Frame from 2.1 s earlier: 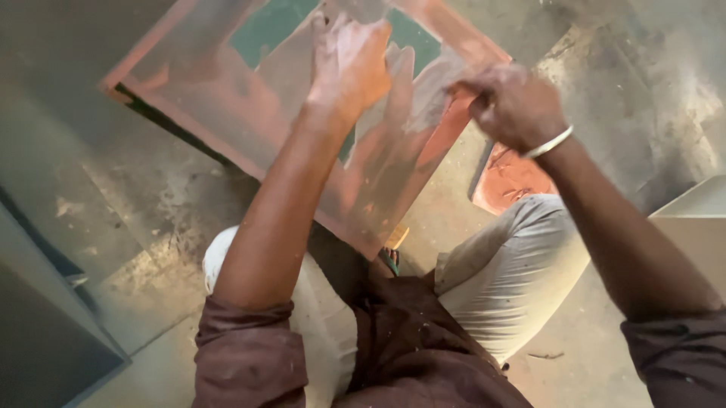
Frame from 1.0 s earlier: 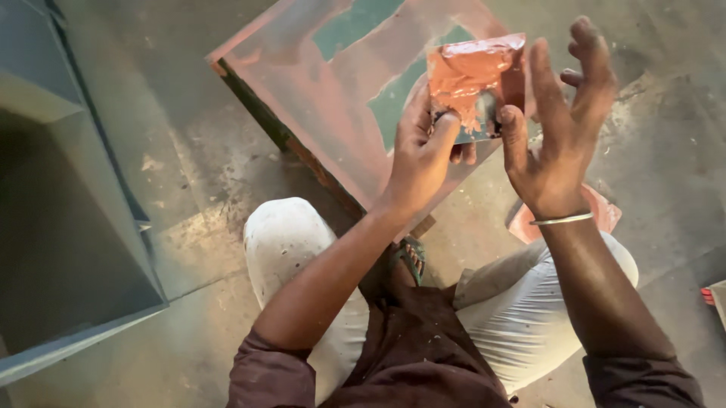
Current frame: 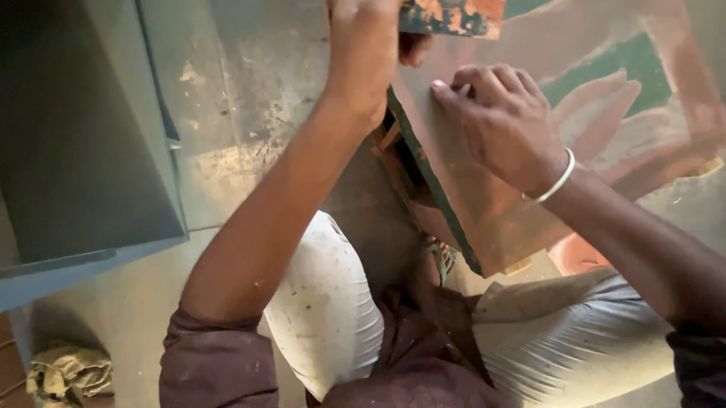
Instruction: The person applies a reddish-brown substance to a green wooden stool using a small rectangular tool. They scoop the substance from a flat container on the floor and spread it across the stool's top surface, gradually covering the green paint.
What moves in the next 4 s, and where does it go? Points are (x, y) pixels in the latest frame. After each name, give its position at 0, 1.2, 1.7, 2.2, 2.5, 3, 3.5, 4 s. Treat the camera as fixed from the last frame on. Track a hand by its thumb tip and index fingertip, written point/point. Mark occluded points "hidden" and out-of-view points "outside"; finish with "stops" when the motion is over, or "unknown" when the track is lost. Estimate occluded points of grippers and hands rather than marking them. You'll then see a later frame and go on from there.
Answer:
small rectangular putty-covered scraper: (451, 11) (470, 2) outside outside outside outside (508, 35) (495, 4)
left hand: outside/(410, 16) outside/(431, 16) outside/(430, 7) outside/(440, 12) outside outside (476, 8)/(503, 4) outside
right hand: (473, 118)/(437, 89) (522, 108)/(479, 72) (548, 78)/(520, 58) (539, 88)/(499, 53) (551, 89)/(515, 65) (560, 77)/(529, 39) (624, 56)/(569, 19) (627, 24)/(609, 8)

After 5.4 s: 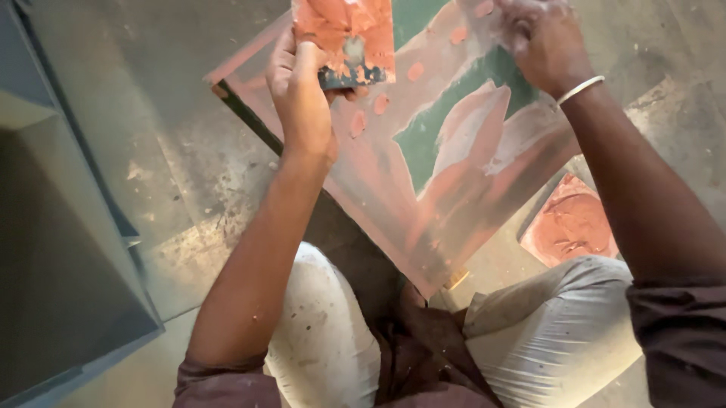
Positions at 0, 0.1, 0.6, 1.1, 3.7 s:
small rectangular putty-covered scraper: (346, 36) (335, 32) (322, 37) (370, 67) (247, 95)
left hand: (315, 43)/(330, 21) (303, 36)/(317, 16) (289, 41)/(301, 26) (335, 52)/(356, 46) (191, 72)/(223, 82)
right hand: (523, 31)/(495, 13) (523, 28)/(497, 15) (538, 29)/(511, 19) (498, 139)/(473, 126) (325, 100)/(307, 93)

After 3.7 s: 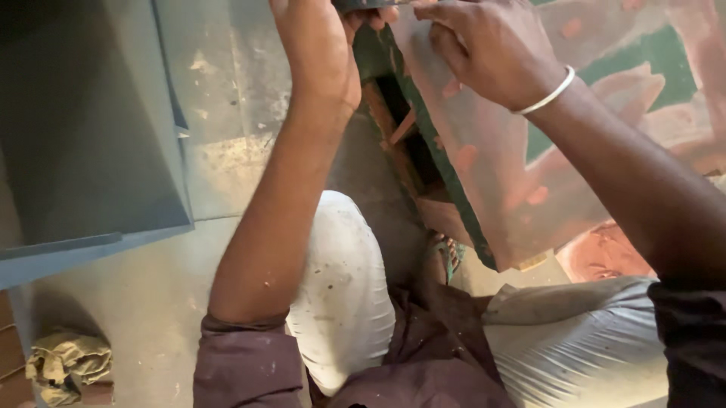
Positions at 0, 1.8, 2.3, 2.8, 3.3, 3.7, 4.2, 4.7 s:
small rectangular putty-covered scraper: (369, 3) (544, 90) (534, 95) (560, 124) (530, 97) (527, 99) (537, 94) (578, 114)
left hand: outside (503, 42)/(516, 75) (491, 42)/(506, 75) (533, 81)/(526, 117) (489, 50)/(502, 76) (488, 47)/(499, 76) (506, 53)/(514, 75) (538, 78)/(537, 97)
right hand: (445, 35)/(426, 22) (545, 232)/(509, 193) (566, 230)/(528, 199) (679, 179)/(636, 122) (557, 201)/(530, 180) (571, 211)/(533, 180) (618, 181)/(585, 151) (709, 174)/(681, 120)

